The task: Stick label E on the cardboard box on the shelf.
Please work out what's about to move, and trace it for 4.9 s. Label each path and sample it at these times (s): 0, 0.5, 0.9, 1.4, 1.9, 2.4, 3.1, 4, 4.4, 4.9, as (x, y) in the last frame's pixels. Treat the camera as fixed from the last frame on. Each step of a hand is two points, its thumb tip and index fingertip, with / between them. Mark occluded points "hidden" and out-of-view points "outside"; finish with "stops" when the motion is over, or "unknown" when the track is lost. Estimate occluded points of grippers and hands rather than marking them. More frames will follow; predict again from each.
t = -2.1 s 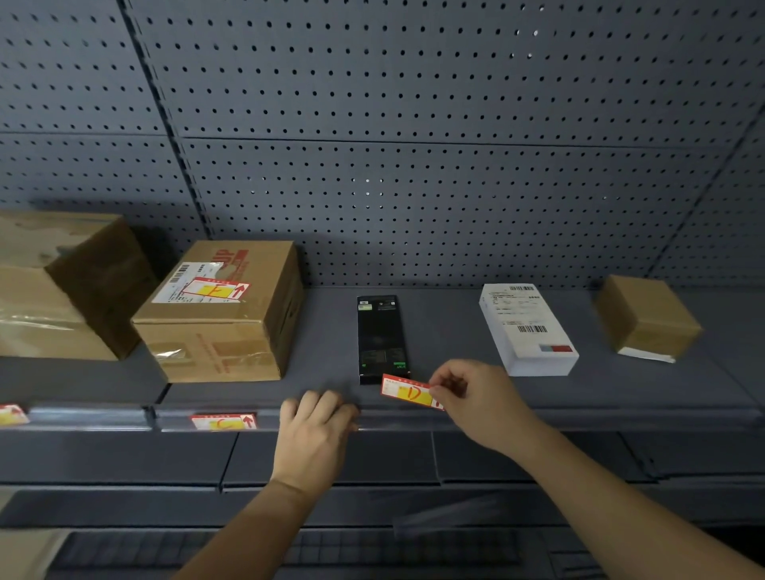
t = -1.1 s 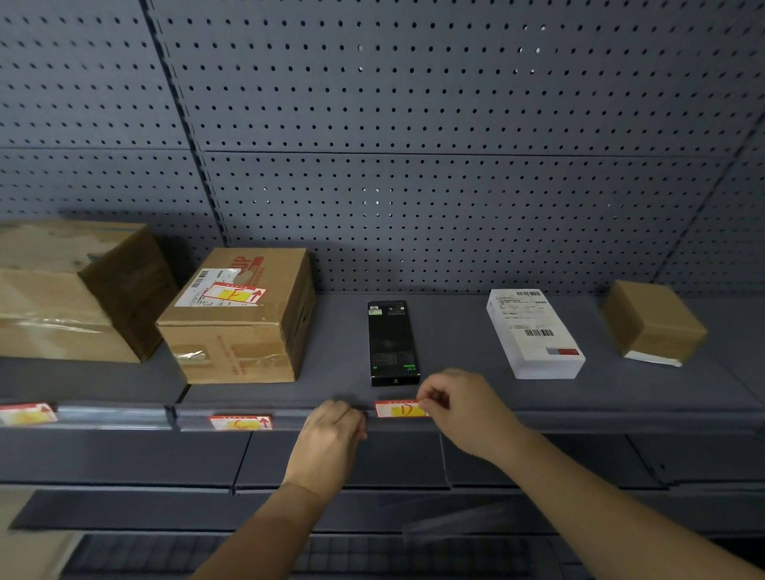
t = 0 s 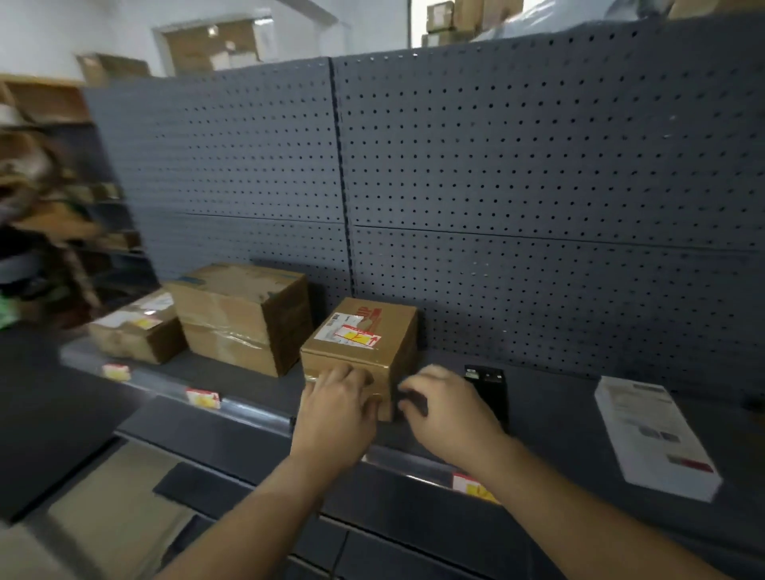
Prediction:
red and yellow label E: (145, 322) (145, 322) (145, 322) (145, 322) (142, 322) (140, 322) (125, 312) outside outside outside
left hand: (377, 392)/(375, 378) (100, 435)/(93, 421) outside outside (33, 326)/(43, 317) (121, 308)/(139, 301) (116, 298)/(131, 288) (86, 468)/(116, 455) outside outside
right hand: (402, 398)/(398, 386) (171, 410)/(168, 393) (23, 398)/(24, 381) (11, 360)/(17, 352) (77, 316)/(87, 311) (131, 316)/(149, 313) (119, 309)/(119, 307) outside outside outside

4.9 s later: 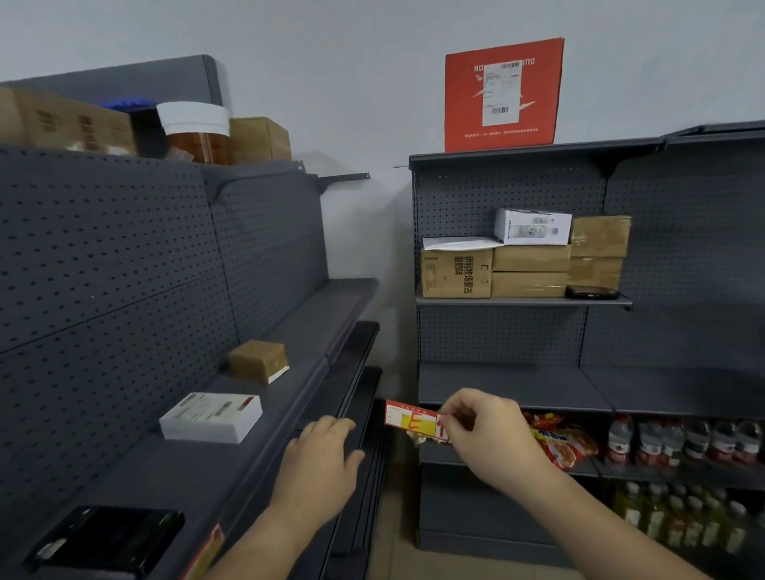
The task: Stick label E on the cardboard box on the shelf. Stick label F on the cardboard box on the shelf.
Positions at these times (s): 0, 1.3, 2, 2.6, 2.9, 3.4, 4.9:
red and yellow label E: (415, 420) (282, 389) (283, 399) (282, 416) (280, 430) stops
left hand: (363, 443)/(358, 413) (285, 429)/(277, 424) (281, 471)/(273, 446) (290, 471)/(285, 447) (284, 462)/(284, 445) (282, 428)/(275, 424) outside
right hand: (442, 418)/(436, 416) (297, 375)/(300, 374) (297, 383)/(297, 383) (290, 394)/(289, 396) (289, 407)/(287, 411) (289, 397)/(275, 398) outside

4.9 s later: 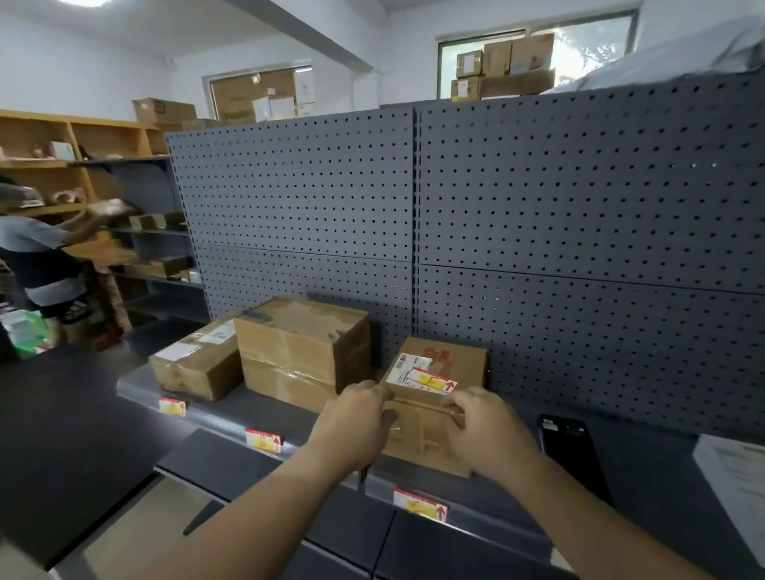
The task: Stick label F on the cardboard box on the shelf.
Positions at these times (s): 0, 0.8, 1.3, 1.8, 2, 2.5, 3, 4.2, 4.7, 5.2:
red and yellow label F: (430, 381) (431, 382) (433, 370) (541, 378) (655, 446) hidden hidden outside outside outside
left hand: (399, 405)/(397, 392) (421, 376)/(425, 364) (421, 361)/(424, 342) (499, 374)/(506, 348) (579, 436)/(590, 405) outside outside outside outside outside
right hand: (443, 412)/(439, 402) (437, 381)/(444, 374) (448, 364)/(449, 363) (564, 390)/(560, 392) (691, 474)/(682, 476) unknown

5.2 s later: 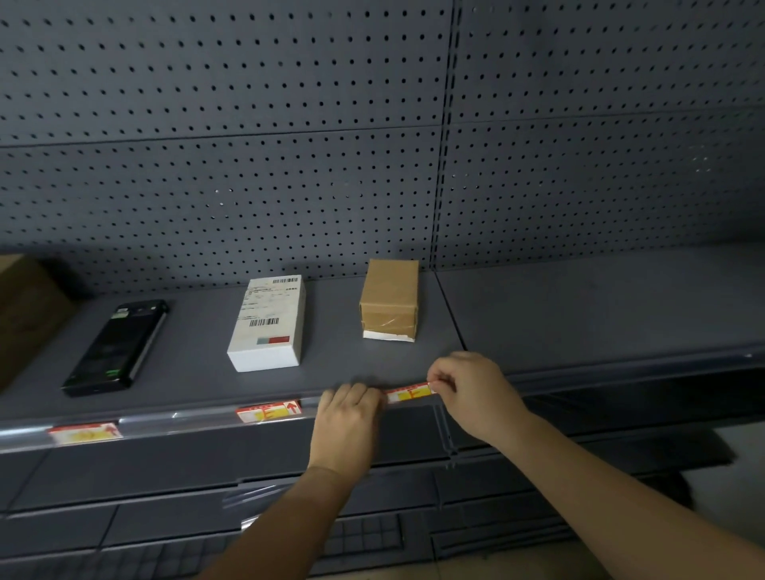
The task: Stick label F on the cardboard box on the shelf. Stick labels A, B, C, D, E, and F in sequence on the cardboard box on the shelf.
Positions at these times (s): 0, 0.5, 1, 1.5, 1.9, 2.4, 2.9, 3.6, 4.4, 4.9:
left hand: (373, 421)/(380, 412) (383, 420)/(387, 399) (319, 387)/(309, 363) outside outside outside outside outside outside outside
right hand: (436, 383)/(433, 388) (436, 395)/(433, 393) (338, 380)/(336, 355) outside outside outside outside outside outside outside

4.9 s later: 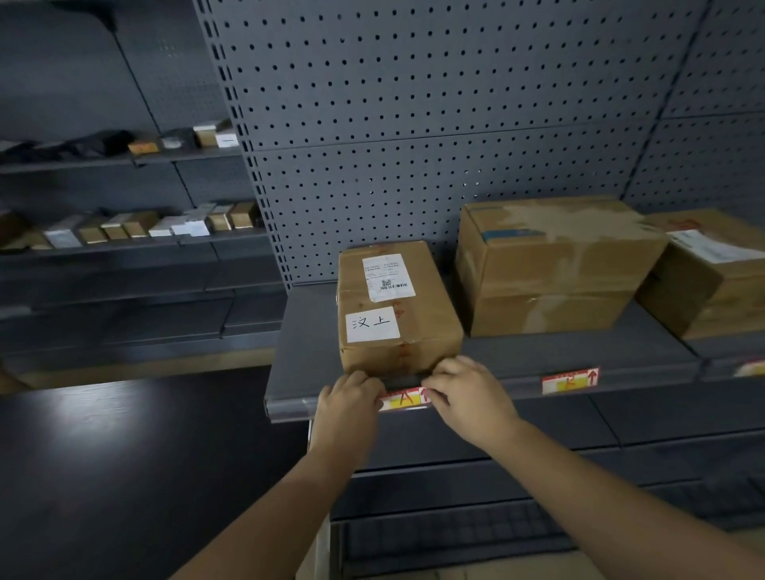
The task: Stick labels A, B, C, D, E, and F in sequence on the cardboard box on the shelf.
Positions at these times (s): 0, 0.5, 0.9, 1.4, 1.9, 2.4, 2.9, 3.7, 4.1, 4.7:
left hand: (379, 395)/(385, 393) (377, 392)/(385, 391) (373, 410)/(380, 402) (382, 391)/(387, 392) (420, 388)/(423, 386) (542, 380)/(542, 376) (557, 383)/(559, 378) (547, 394)/(558, 386) (587, 383)/(585, 370) (757, 367)/(758, 369)
right hand: (427, 393)/(424, 391) (432, 398)/(432, 401) (425, 390)/(423, 393) (428, 391)/(426, 396) (462, 385)/(458, 377) (602, 378)/(592, 374) (608, 369)/(596, 370) (607, 374)/(612, 381) (619, 372)/(611, 364) outside

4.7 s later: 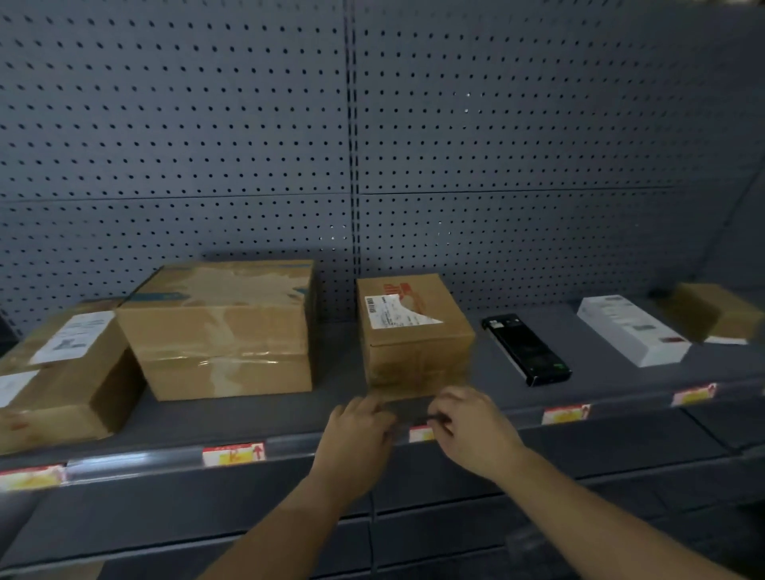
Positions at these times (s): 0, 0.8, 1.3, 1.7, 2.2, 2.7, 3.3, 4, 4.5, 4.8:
left hand: (390, 436)/(393, 438) (414, 442)/(422, 437) (404, 428)/(408, 436) (437, 420)/(436, 422) (542, 410)/(546, 407) (560, 412)/(560, 409) (547, 412)/(552, 414) (552, 412)/(559, 416) (657, 378)/(647, 361) (709, 384)/(698, 370)
right hand: (433, 421)/(431, 420) (469, 425)/(468, 426) (458, 425)/(459, 429) (465, 417)/(462, 412) (601, 401)/(596, 401) (612, 397)/(601, 396) (599, 400)/(592, 402) (603, 401)/(597, 404) (704, 379)/(690, 361) (757, 381)/(739, 371)

